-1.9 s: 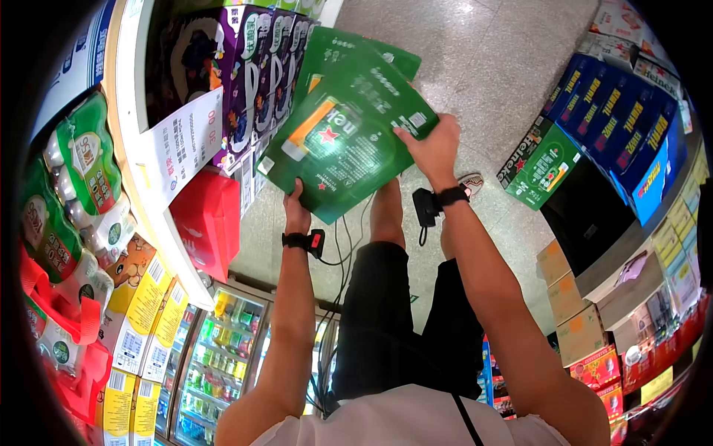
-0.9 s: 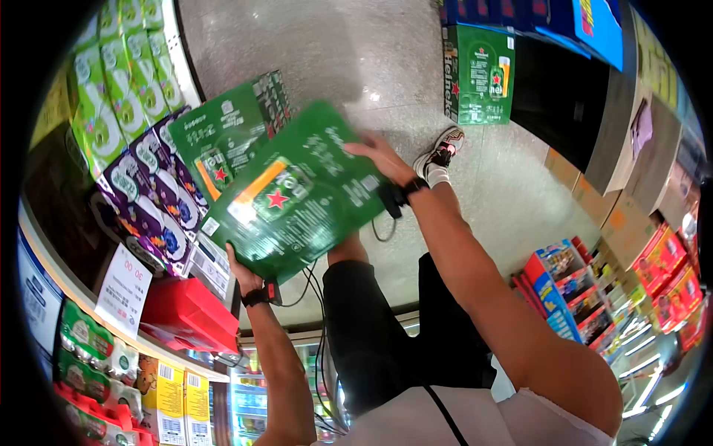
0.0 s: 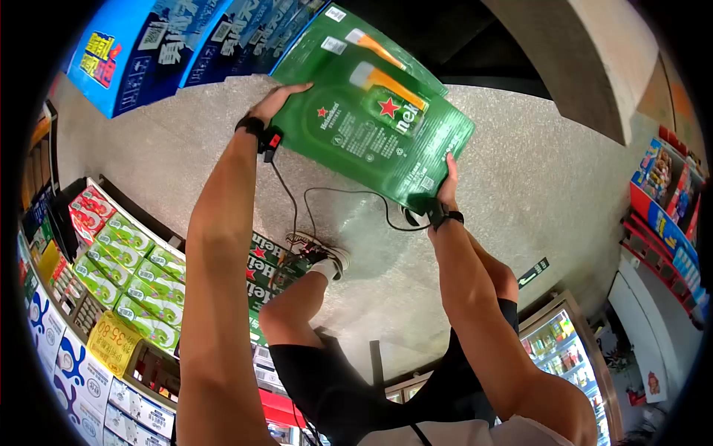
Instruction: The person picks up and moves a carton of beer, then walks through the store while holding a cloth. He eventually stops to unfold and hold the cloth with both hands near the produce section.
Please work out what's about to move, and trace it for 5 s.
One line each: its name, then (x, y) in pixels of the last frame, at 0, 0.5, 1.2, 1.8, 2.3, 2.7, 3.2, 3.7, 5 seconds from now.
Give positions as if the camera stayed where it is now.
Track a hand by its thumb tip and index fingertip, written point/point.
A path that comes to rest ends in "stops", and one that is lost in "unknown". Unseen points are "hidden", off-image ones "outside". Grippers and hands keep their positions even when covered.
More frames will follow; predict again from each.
green Heineken beer carton: (373, 125) (363, 112) (357, 74) (355, 70) (341, 73) stops
left hand: (309, 81)/(310, 90) (338, 137)/(328, 131) (325, 88)/(315, 84) (319, 88)/(311, 85) (211, 248)/(255, 177) outside outside (275, 349)/(288, 344) (270, 341)/(277, 326)
right hand: (451, 151)/(430, 146) (452, 142)/(429, 133) (419, 101)/(404, 109) (410, 102)/(410, 103) (416, 141)/(449, 146) (365, 212)/(387, 202) (294, 264)/(311, 251) (206, 296)/(194, 275) (226, 301)/(240, 278)

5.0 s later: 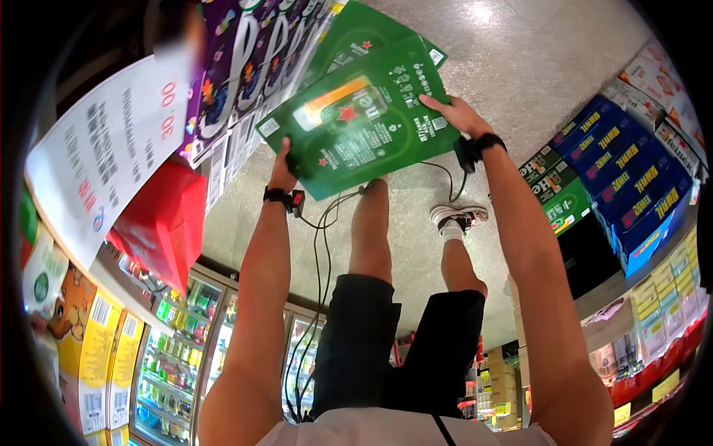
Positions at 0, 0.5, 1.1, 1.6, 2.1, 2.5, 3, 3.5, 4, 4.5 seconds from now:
green Heineken beer carton: (356, 117) (380, 151) (509, 243) (544, 249) (541, 239) (561, 237) stops
left hand: (283, 136)/(301, 132) (279, 143)/(299, 139) (553, 200)/(535, 193) (585, 247)/(575, 228) (565, 227)/(555, 213) (584, 219)/(572, 209) (583, 216)/(572, 206) (539, 226)/(531, 223) (493, 242)/(489, 235) (478, 220)/(480, 216)
right hand: (422, 97)/(433, 107) (462, 142)/(453, 132) (508, 283)/(504, 264) (513, 282)/(516, 266) (514, 280)/(515, 265) (539, 278)/(541, 260) (539, 272)/(542, 259) (524, 264)/(510, 252) (574, 364)/(585, 364) (566, 439)/(583, 445)

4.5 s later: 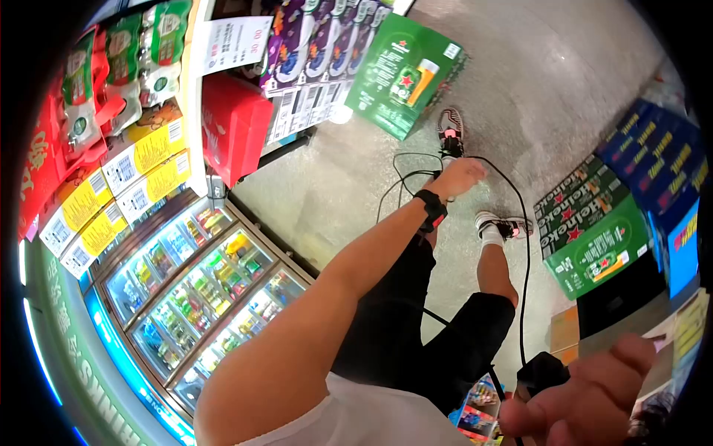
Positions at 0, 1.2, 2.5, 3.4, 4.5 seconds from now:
green Heineken beer carton: (403, 76) (406, 72) (424, 78) (428, 88) (484, 125)
left hand: (481, 173)/(485, 171) (374, 99)/(352, 96) (395, 54)/(378, 51) (400, 46)/(394, 46) (444, 61)/(440, 64)
right hand: (518, 406)/(549, 421) (412, 75)/(422, 78) (469, 106)/(476, 113) (475, 152)/(478, 139) (540, 172)/(529, 163)

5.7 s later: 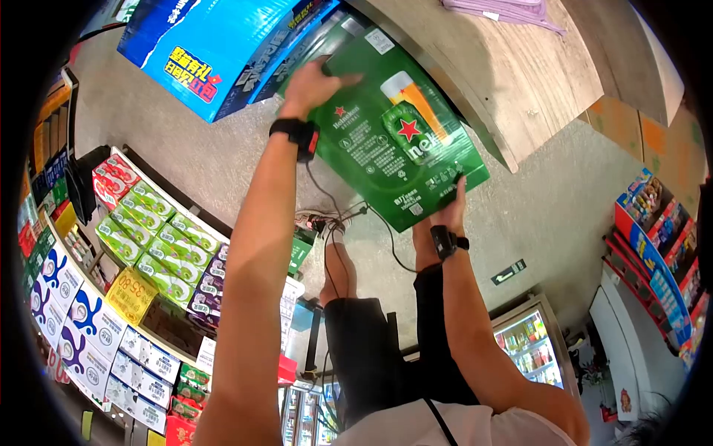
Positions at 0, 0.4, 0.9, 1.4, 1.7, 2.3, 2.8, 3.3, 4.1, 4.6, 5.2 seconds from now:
green Heineken beer carton: (390, 132) (376, 123) (363, 107) (374, 109) (378, 110) (398, 90) stops
green Heineken beer carton: (299, 251) (299, 251) (299, 251) (299, 251) (299, 251) (299, 251) (299, 251) (299, 251) (299, 251) (299, 251) (262, 240)
left hand: (357, 75)/(333, 59) (333, 120)/(302, 114) (310, 107)/(289, 103) (245, 108)/(217, 116) (213, 96)/(218, 89) (272, 199)/(274, 188) (286, 280)/(299, 277) (277, 268)/(286, 274) (263, 255)/(265, 238) (296, 293)/(300, 288) (249, 224)/(247, 217)
right hand: (464, 175)/(443, 163) (454, 157)/(432, 150) (444, 144)/(428, 137) (446, 143)/(429, 136) (447, 142)/(429, 135) (421, 181)/(428, 196) (303, 225)/(313, 221) (275, 222)/(275, 218) (256, 233)/(269, 234) (320, 307)/(328, 302) (305, 241)/(300, 243)

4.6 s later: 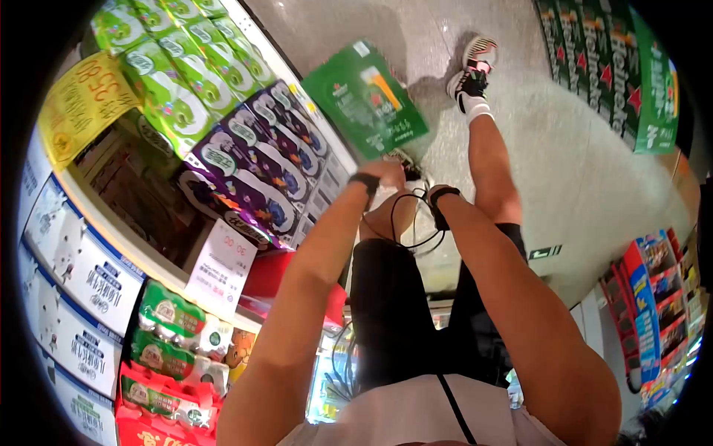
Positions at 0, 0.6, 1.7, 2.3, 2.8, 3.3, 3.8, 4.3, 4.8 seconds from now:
green Heineken beer carton: (365, 100) (370, 93) (569, 22) hidden (685, 131) (663, 106) hidden hidden hidden
left hand: (398, 184)/(400, 179) (354, 61)/(345, 56) unknown
right hand: (428, 216)/(437, 213) (415, 122)/(401, 123) (615, 114)/(591, 97) (701, 247)/(686, 230) (696, 194)/(674, 180) (614, 201)/(602, 210) (686, 175)/(674, 158) (689, 167)/(677, 162) (635, 277)/(620, 260)

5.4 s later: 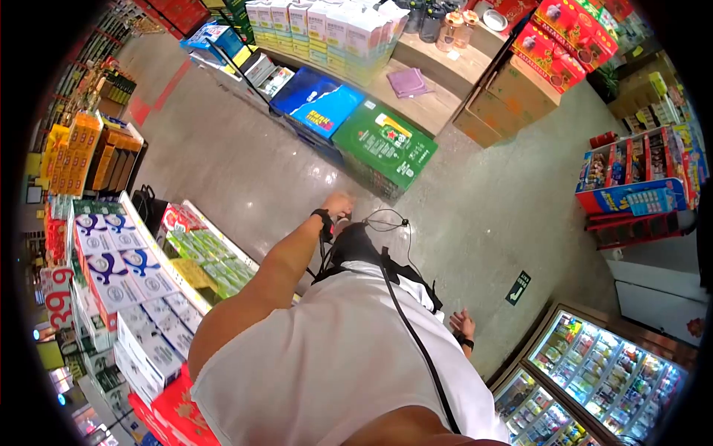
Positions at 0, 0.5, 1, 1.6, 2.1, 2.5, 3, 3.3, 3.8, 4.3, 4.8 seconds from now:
folded purple cloth: (408, 83) (408, 83) (408, 83) (408, 83) (408, 83) (408, 83) (405, 79) (402, 76) (364, 80) (243, 80) (147, 104)
left hand: (353, 195)/(353, 200) (357, 249)/(356, 251) (253, 147)/(251, 144) unknown
right hand: (465, 304)/(460, 307) (454, 317)/(448, 320) (463, 297)/(459, 299) (436, 250)/(436, 256) (410, 208)/(410, 211) (390, 140)/(398, 146) (395, 90)/(404, 84) (401, 82)/(404, 85) (383, 69)/(371, 72) (257, 61)/(246, 63) (158, 85)/(155, 92)

